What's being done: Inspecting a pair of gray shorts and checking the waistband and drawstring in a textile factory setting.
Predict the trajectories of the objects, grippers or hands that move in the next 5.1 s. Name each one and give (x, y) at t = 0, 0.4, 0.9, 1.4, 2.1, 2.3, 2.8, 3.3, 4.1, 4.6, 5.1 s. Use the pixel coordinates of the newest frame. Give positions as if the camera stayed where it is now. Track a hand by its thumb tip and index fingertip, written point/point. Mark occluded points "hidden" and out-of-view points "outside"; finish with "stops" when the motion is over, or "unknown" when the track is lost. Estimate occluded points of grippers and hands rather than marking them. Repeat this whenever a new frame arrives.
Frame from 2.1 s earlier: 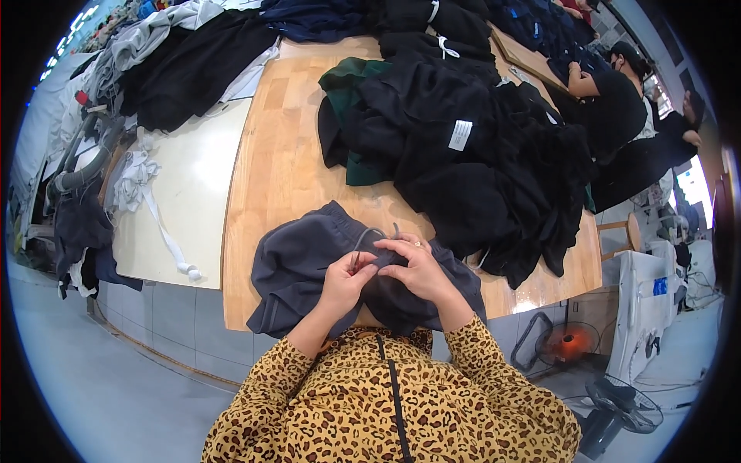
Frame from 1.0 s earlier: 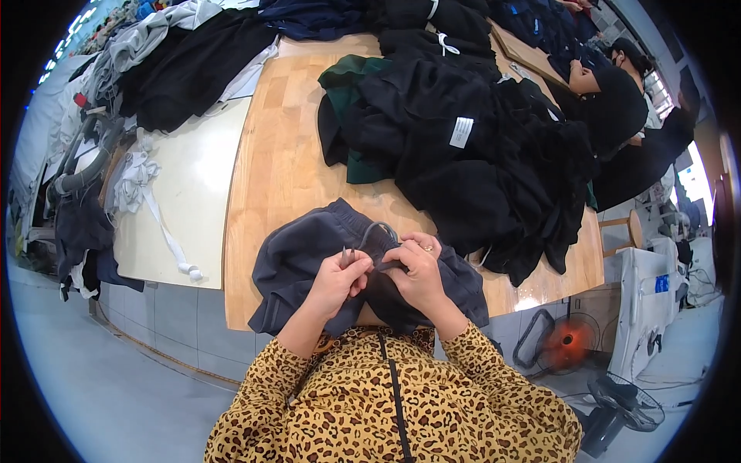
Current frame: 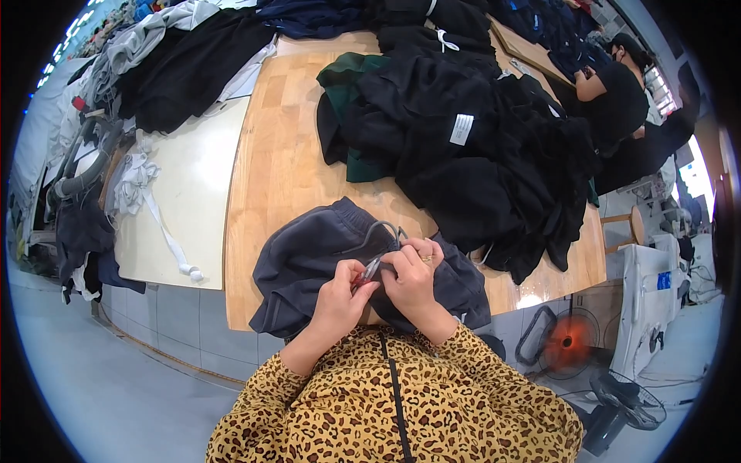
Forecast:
gray drawstring shorts: (364, 264) (364, 263) (364, 262) (369, 265) (376, 281) (378, 279) (381, 285) (382, 291) (371, 280) (378, 283) (386, 269)
red-handled thread snips: (367, 273) (368, 272) (367, 271) (353, 255) (354, 265) (295, 221) (265, 239) (255, 240) (328, 238) (248, 219) (272, 227)
left hand: (375, 283)/(360, 269) (373, 282)/(360, 270) (374, 283)/(360, 268) (366, 265)/(354, 243) (372, 274)/(378, 253) (324, 225)/(322, 218) (286, 234)/(281, 234) (275, 234)/(267, 232) (357, 229)/(363, 211) (297, 213)/(323, 169) (291, 226)/(297, 208)
right hand: (387, 264)/(387, 261) (387, 264)/(388, 260) (388, 263)/(387, 255) (389, 263)/(391, 251) (392, 293)/(393, 265) (436, 293)/(430, 274) (468, 296)/(463, 282) (472, 302)/(465, 286) (380, 285)/(382, 268) (434, 293)/(414, 281) (487, 241)/(489, 255)

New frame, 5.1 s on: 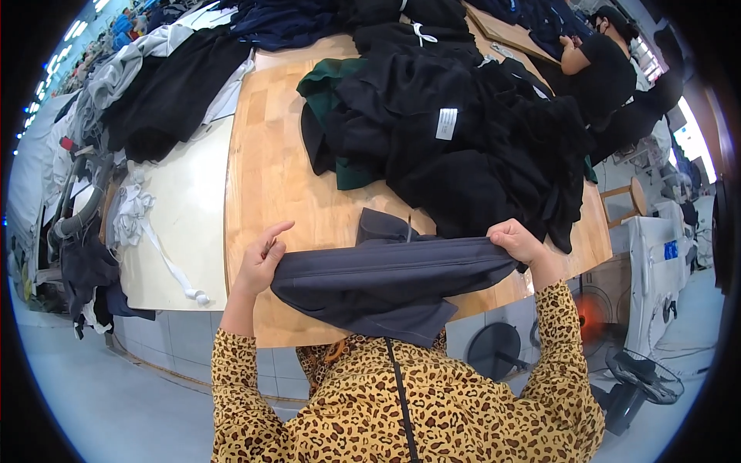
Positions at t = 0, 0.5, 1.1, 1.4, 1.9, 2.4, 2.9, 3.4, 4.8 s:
red-handled thread snips: (267, 247) (263, 254) (265, 255) (297, 260) (363, 271) (368, 295) (370, 297) (371, 289) (405, 285)
left hand: (286, 243)/(290, 224) (280, 248)/(284, 232) (281, 247)/(285, 235) (326, 257)/(325, 246) (385, 267)/(388, 273) (394, 320)/(396, 285) (392, 313)/(393, 302) (392, 305)/(390, 299) (406, 279)/(402, 277)
right hand: (484, 235)/(488, 249) (497, 221)/(473, 256) (488, 239)/(461, 271) (425, 275)/(431, 283) (445, 254)/(430, 274) (462, 263)/(435, 272) (416, 317)/(418, 293) (401, 303)/(406, 289) (402, 294)/(410, 282)

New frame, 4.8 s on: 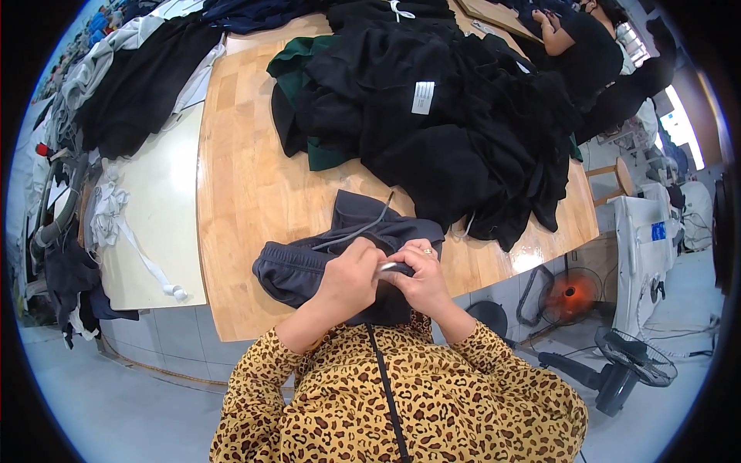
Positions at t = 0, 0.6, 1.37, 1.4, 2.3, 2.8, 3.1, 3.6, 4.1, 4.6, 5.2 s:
red-handled thread snips: (383, 269) (340, 248) (361, 274) (360, 277) (364, 293) (363, 285) (348, 280) (356, 285) (363, 294) (369, 293) (367, 262)
left hand: (384, 262)/(380, 260) (364, 251)/(362, 252) (361, 276)/(364, 263) (360, 274)/(364, 263) (363, 281)/(367, 266) (363, 277)/(365, 262) (363, 274)/(358, 257) (369, 277)/(360, 267) (369, 275)/(365, 267) (370, 279)/(370, 269) (370, 273)/(363, 251)
right hand: (381, 277)/(389, 264) (386, 274)/(392, 261) (383, 269)/(385, 263) (383, 268)/(386, 263) (391, 274)/(390, 264) (392, 262)/(394, 257) (379, 281)/(384, 256) (378, 281)/(381, 255) (385, 275)/(384, 260) (391, 266)/(392, 264) (396, 254)/(396, 256)

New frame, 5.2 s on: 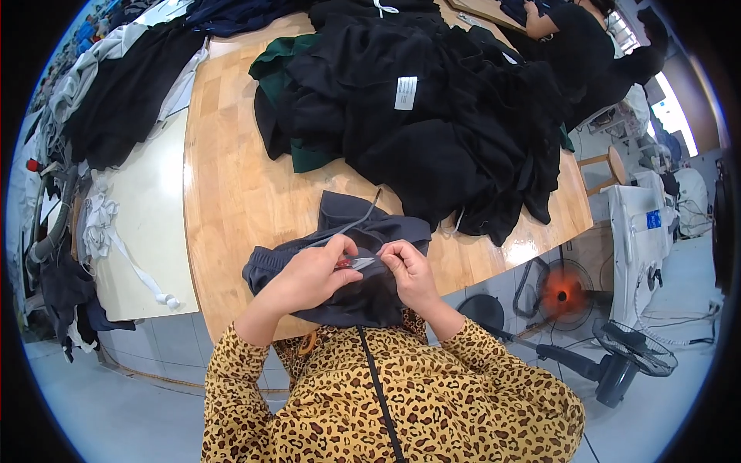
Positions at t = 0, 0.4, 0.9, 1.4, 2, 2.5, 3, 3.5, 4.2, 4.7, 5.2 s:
red-handled thread snips: (355, 264) (360, 265) (361, 270) (350, 256) (344, 268) (358, 270) (316, 249) (344, 275) (379, 285) (365, 269) (383, 273)
left hand: (359, 275)/(351, 253) (364, 274)/(355, 253) (361, 277)/(355, 258) (352, 273)/(349, 248) (364, 282)/(359, 256) (368, 274)/(365, 261) (340, 252)/(335, 243) (370, 279)/(366, 261) (367, 281)/(371, 269) (368, 270)/(371, 260) (370, 275)/(367, 268)
right hand: (386, 254)/(385, 256) (383, 257)/(383, 258) (381, 262)/(382, 261) (385, 260)/(386, 260) (372, 287)/(374, 264) (374, 280)/(380, 267) (376, 275)/(382, 266) stops

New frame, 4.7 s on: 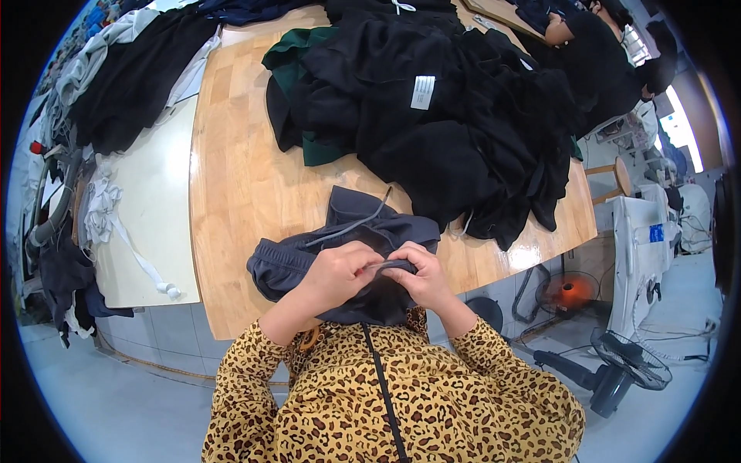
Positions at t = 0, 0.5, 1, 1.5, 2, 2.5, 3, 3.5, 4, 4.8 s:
red-handled thread snips: (373, 267) (390, 272) (363, 261) (364, 273) (370, 271) (371, 270) (371, 269) (375, 267) (353, 265) (359, 267)
left hand: (375, 268)/(379, 258) (376, 273)/(374, 266) (376, 263)/(377, 252) (374, 283)/(359, 256) (380, 278)/(362, 262) (379, 276)/(362, 261) (380, 276)/(363, 262) (377, 257)/(375, 254) (373, 268)/(372, 254) (374, 269)/(373, 246)

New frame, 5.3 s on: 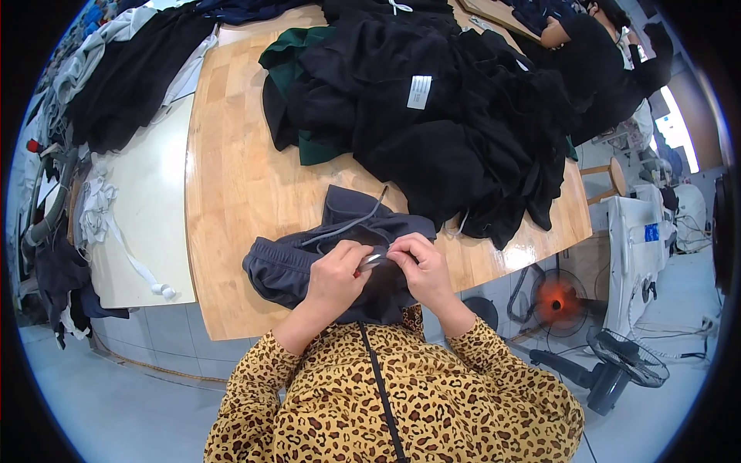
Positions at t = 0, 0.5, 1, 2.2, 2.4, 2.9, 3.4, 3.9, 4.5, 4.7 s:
red-handled thread snips: (370, 260) (365, 264) (371, 262) (374, 262) (374, 263) (372, 261) (359, 255) (366, 291) (370, 286) (371, 286)
left hand: (366, 263)/(369, 248) (365, 272)/(359, 247) (371, 272)/(363, 251) (375, 274)/(366, 250) (375, 273)/(367, 250) (372, 272)/(366, 247) (373, 276)/(371, 242) (370, 304)/(362, 278) (374, 299)/(364, 276) (375, 299)/(366, 275)
right hand: (393, 253)/(393, 250) (391, 250)/(393, 251) (388, 254)/(391, 253) (390, 253)/(394, 253) (389, 253)/(394, 253) (391, 250)/(391, 252) (395, 252)/(393, 256) (396, 271)/(395, 272) stops

